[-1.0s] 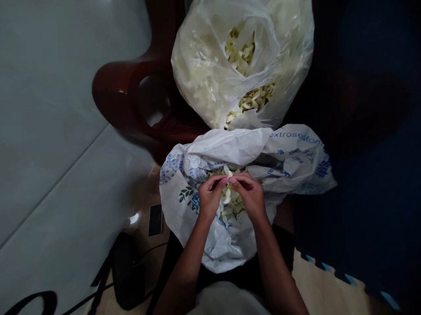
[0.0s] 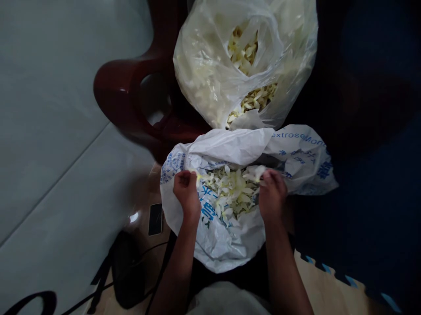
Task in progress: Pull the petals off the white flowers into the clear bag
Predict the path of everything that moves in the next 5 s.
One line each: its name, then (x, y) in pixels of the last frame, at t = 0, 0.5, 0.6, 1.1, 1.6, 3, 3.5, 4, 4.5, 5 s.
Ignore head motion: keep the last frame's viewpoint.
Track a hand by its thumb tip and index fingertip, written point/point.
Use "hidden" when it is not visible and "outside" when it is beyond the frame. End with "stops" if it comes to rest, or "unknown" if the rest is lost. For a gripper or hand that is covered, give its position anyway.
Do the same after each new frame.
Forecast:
white flower: (259, 176) (233, 178) (234, 178) (235, 178) (235, 180) hidden (232, 180) (234, 178) (208, 176) (228, 179)
left hand: (195, 173)/(190, 174) (230, 180)/(231, 177) (230, 181)/(232, 176) (231, 182)/(234, 177) (234, 185)/(236, 180) (194, 174)/(187, 174) (229, 179)/(232, 175) (234, 181)/(235, 175) (203, 175)/(200, 173) (226, 179)/(223, 180)
right hand: (265, 176)/(264, 174) (236, 183)/(236, 180) stops

